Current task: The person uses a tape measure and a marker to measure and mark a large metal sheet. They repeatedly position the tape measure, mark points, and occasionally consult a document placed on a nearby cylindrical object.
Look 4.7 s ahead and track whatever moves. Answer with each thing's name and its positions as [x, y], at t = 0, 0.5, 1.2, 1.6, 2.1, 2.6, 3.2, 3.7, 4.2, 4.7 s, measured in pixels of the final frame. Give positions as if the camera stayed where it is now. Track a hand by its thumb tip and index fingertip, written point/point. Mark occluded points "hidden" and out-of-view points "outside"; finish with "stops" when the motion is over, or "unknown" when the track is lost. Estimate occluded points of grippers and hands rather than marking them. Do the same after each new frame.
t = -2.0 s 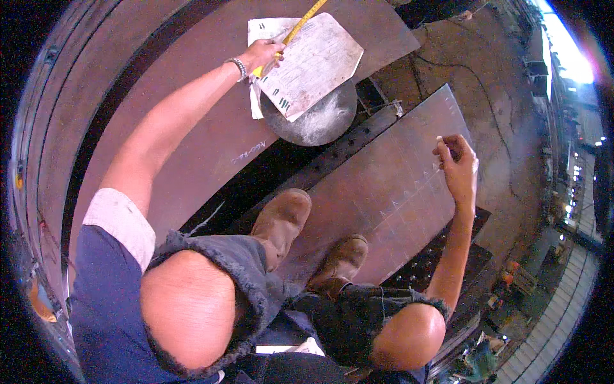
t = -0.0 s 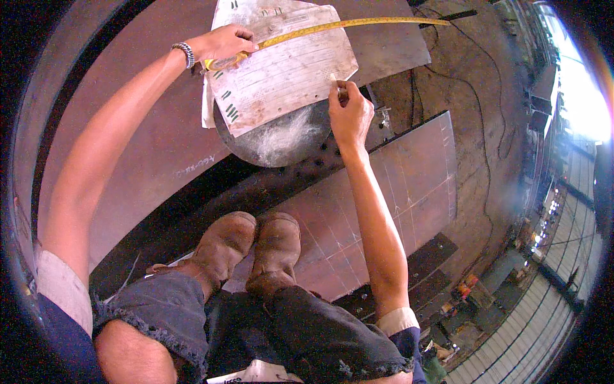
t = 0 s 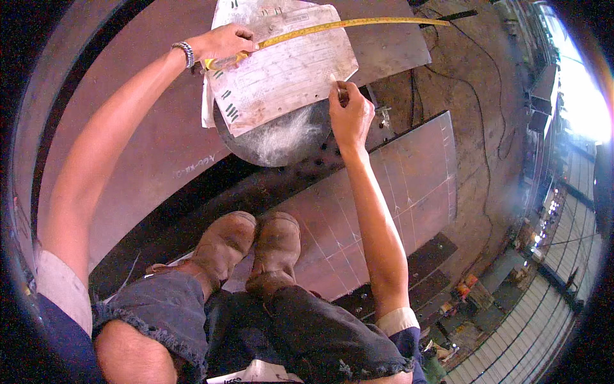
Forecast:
white chalk marker: [334, 80] [330, 86] [332, 82] [328, 81] [333, 83] [333, 79] [335, 81] [335, 79] [337, 80] [343, 94]
right hand: [336, 88]/[340, 89] [331, 97]/[337, 98] [335, 91]/[341, 95] [333, 91]/[339, 92] [335, 92]/[341, 96] [336, 87]/[343, 89] [338, 89]/[343, 93] [338, 88]/[344, 93] [339, 87]/[345, 89] [344, 100]/[350, 100]

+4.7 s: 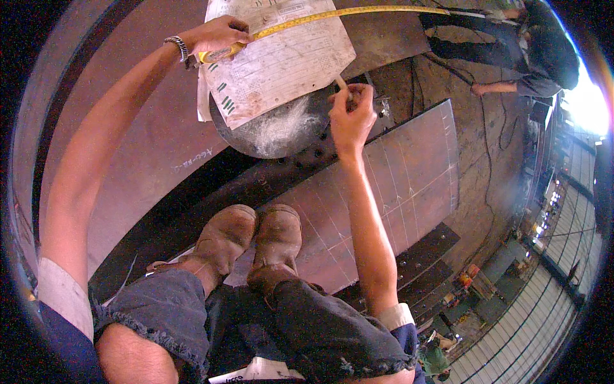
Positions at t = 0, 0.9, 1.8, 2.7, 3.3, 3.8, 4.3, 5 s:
white chalk marker: [342, 84] [259, 153] stops
right hand: [342, 89]/[349, 90] [260, 165]/[262, 162] stops

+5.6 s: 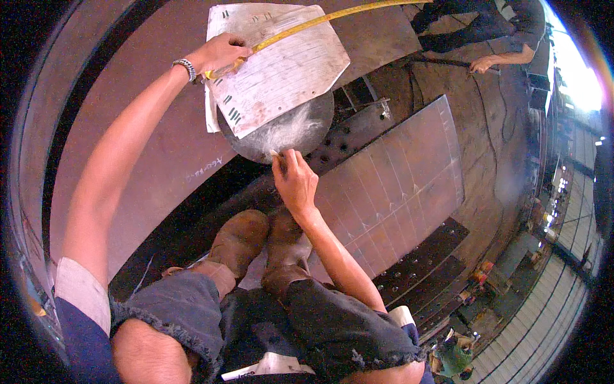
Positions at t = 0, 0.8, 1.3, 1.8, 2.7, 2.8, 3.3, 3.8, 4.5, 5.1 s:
yellow tape measure: [309, 24] [307, 25] [310, 24] [304, 26] [308, 26] [309, 26] [330, 31] [375, 215] [339, 231] [351, 228]
white chalk marker: [274, 153] [291, 138] hidden hidden hidden hidden hidden hidden hidden hidden
left hand: [252, 54]/[243, 47] [255, 53]/[246, 50] [254, 52]/[245, 52] [250, 50]/[243, 56] [253, 52]/[242, 59] [254, 52]/[243, 59] [259, 53]/[252, 57] [322, 166]/[323, 148] [312, 186]/[311, 166] [320, 178]/[313, 154]
right hand: [278, 157]/[285, 156] [291, 159]/[296, 137] [286, 155]/[292, 139] [293, 145]/[299, 130] [286, 148]/[285, 130] [285, 149]/[279, 132] [298, 144]/[298, 132] [416, 257]/[421, 252] [379, 271]/[380, 274] [383, 268]/[386, 264]

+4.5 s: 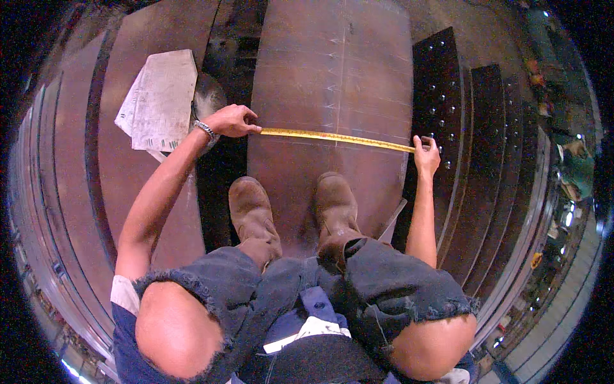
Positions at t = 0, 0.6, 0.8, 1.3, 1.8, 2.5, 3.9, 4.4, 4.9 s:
yellow tape measure: [331, 137] [334, 125] [332, 122] [335, 125] [332, 125] [330, 115] stops
left hand: [260, 129]/[252, 120] [258, 118]/[245, 112] [257, 123]/[244, 112] [264, 119]/[244, 119] [262, 120]/[239, 110] [254, 110]/[237, 105] [253, 108]/[241, 105] stops
right hand: [415, 137]/[423, 140] [414, 131]/[416, 126] [410, 129]/[413, 125] [414, 134]/[420, 132] [414, 134]/[419, 132] [415, 127]/[419, 125] [415, 127]/[414, 130] stops

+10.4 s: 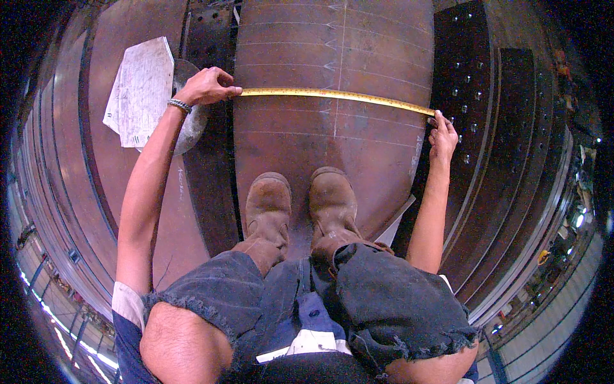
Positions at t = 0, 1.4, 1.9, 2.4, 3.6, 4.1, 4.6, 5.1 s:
white chalk marker: hidden [402, 98] [388, 84] [386, 85] [374, 91] [377, 79] [377, 89] [374, 91]
right hand: [438, 111]/[436, 115] [411, 85]/[407, 88] [389, 81]/[388, 81] [383, 79]/[381, 85] [370, 82]/[375, 89] [372, 75]/[378, 77] [376, 79]/[377, 85] [371, 82]/[375, 87]

